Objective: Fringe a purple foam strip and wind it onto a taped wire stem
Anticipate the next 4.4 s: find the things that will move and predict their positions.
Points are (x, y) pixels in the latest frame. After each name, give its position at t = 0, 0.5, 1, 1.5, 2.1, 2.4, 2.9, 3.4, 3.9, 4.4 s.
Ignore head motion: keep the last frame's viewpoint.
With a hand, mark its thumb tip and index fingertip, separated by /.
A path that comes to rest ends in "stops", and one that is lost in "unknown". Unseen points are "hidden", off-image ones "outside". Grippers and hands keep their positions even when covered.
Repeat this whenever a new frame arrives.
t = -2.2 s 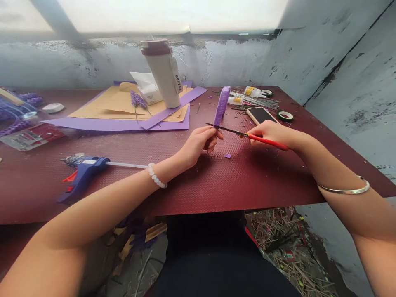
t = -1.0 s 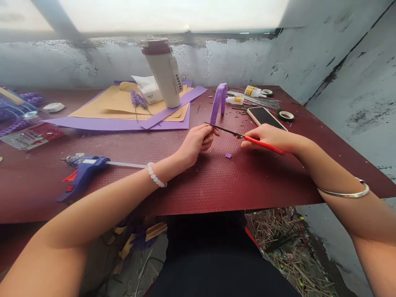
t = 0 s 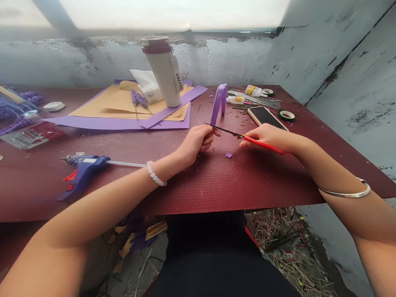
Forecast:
narrow fringed purple foam strip: (220, 93) (220, 97) (219, 108) (219, 107) (219, 106) (220, 107) (219, 108) (198, 99) (205, 104) (225, 139)
red and yellow scissors: (244, 137) (245, 139) (246, 147) (246, 146) (246, 147) (246, 147) (246, 146) (250, 135) (251, 126) (261, 119)
left hand: (213, 131)/(217, 137) (208, 114)/(210, 122) (216, 128)/(210, 136) (216, 128)/(207, 137) (216, 128)/(207, 137) (216, 129)/(208, 138) (216, 129)/(208, 139) (197, 118)/(193, 122) (211, 130)/(211, 127) (236, 162)/(226, 163)
right hand: (233, 147)/(256, 147) (236, 149)/(255, 151) (240, 157)/(258, 158) (240, 156)/(259, 158) (240, 157)/(258, 159) (240, 157)/(260, 158) (239, 158)/(261, 154) (247, 154)/(256, 147) (251, 132)/(255, 126) (228, 127)/(223, 124)

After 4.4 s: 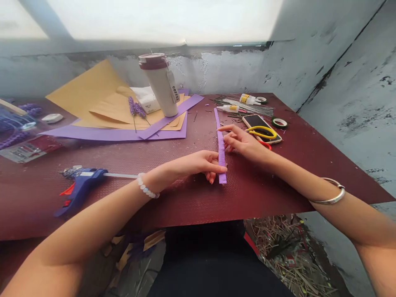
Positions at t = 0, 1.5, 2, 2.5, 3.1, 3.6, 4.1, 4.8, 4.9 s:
narrow fringed purple foam strip: (221, 147) (228, 151) (227, 153) (216, 162) (207, 156) stops
blue hot glue gun: (84, 181) (95, 171) (103, 160) (97, 166) stops
left hand: (231, 172)/(221, 172) (82, 218)/(88, 204) (84, 188)/(95, 177) (168, 161)/(155, 161) (209, 130)/(208, 130) (222, 113)/(224, 113) (233, 110)/(236, 111) stops
right hand: (223, 137)/(218, 133) (223, 154)/(221, 155) (223, 155)/(222, 157) (212, 139)/(213, 132) (253, 106)/(251, 106) (242, 108)/(240, 108) (241, 110)/(239, 108) (244, 107)/(241, 107) (244, 107)/(241, 106)

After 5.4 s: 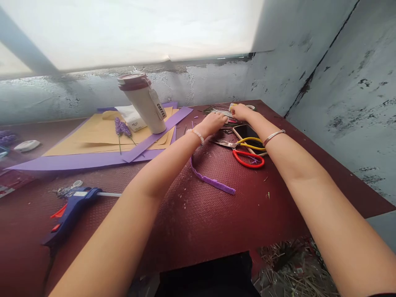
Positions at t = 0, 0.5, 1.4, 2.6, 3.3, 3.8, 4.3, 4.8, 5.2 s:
thin stem wires: hidden hidden hidden hidden (220, 129) (229, 140) (220, 157) (218, 168) (216, 174)
left hand: (222, 121)/(223, 122) (212, 119)/(215, 120) (218, 126)/(221, 126) (202, 115)/(208, 117) (216, 130)/(221, 133) (233, 130)/(235, 138) (222, 153)/(228, 159) (223, 162)/(227, 172) (205, 141)/(209, 151)
right hand: (234, 117)/(231, 116) (230, 115)/(227, 115) (232, 114)/(229, 115) (236, 116)/(233, 113) (226, 121)/(228, 120) (228, 123)/(233, 124) (218, 148)/(223, 146) (211, 155)/(216, 153) (209, 164)/(213, 160)

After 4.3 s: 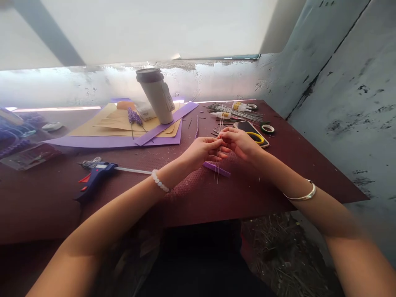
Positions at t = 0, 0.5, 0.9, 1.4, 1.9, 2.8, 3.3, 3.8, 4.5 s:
thin stem wires: (220, 144) (217, 153) (215, 156) (205, 165) (205, 169) (194, 173) (194, 169) (191, 164) (193, 167)
green floral tape roll: (268, 129) (268, 129) (268, 129) (268, 129) (264, 126) (212, 142) (210, 139) (202, 133) (208, 130)
left hand: (222, 141)/(227, 146) (222, 149)/(225, 156) (208, 129)/(211, 138) (204, 136)/(206, 138) (206, 139)/(208, 140) (208, 123)/(211, 139) (213, 135)/(205, 142) (206, 131)/(195, 136) (213, 130)/(202, 138)
right hand: (219, 136)/(223, 135) (212, 139)/(216, 140) (210, 146)/(214, 145) (211, 151)/(212, 152) (259, 128)/(264, 126) (216, 133)/(221, 136) (211, 142)/(216, 142) (241, 157)/(232, 160) (216, 131)/(220, 128)

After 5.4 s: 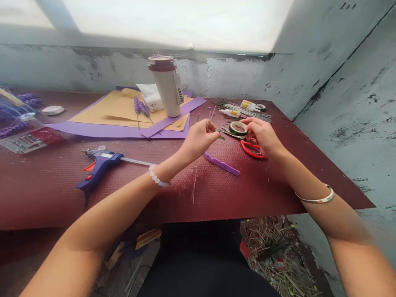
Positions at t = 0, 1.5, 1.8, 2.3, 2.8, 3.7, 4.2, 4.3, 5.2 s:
thin stem wires: (201, 155) (195, 159) (213, 175) (214, 175) (219, 181) (207, 174) (209, 176) (209, 176) (205, 174)
green floral tape roll: (238, 129) (231, 148) (229, 141) (231, 138) (231, 140) (231, 145) (236, 149) (235, 149) (237, 152)
left hand: (216, 135)/(215, 133) (210, 126)/(213, 125) (224, 143)/(224, 145) (229, 143)/(227, 150) (239, 144)/(234, 154) (228, 128)/(224, 148) (223, 135)/(227, 149) (223, 137)/(228, 149) (230, 145)/(223, 152)
right hand: (244, 130)/(239, 125) (225, 132)/(228, 134) (227, 131)/(236, 133) (224, 134)/(229, 139) (222, 135)/(228, 140) (223, 137)/(222, 139) (224, 139)/(223, 143) (224, 140)/(223, 144) (226, 129)/(230, 143)

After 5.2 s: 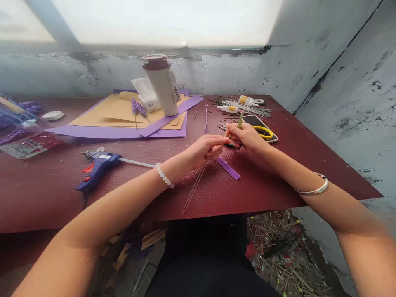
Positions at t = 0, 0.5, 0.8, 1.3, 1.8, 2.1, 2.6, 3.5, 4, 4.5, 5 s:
thin stem wires: (202, 170) (210, 174) (220, 173) (223, 176) (221, 173) (221, 175) (222, 179) (222, 182) (221, 182) (213, 181) (210, 178)
left hand: (227, 140)/(219, 147) (225, 134)/(232, 146) (232, 138)/(238, 142) (231, 141)/(237, 145) (229, 137)/(232, 141) (228, 141)/(231, 144) (229, 144)/(230, 145) (229, 147)/(227, 146) (228, 148)/(227, 151) (229, 133)/(231, 142) (225, 133)/(227, 139)
right hand: (222, 123)/(227, 137) (221, 126)/(230, 135) (224, 123)/(229, 133) (225, 121)/(231, 128) (230, 124)/(231, 136) (231, 120)/(236, 133) (230, 123)/(233, 133) (230, 131)/(233, 139) (227, 134)/(234, 138) (226, 129)/(234, 134) (227, 130)/(228, 136)

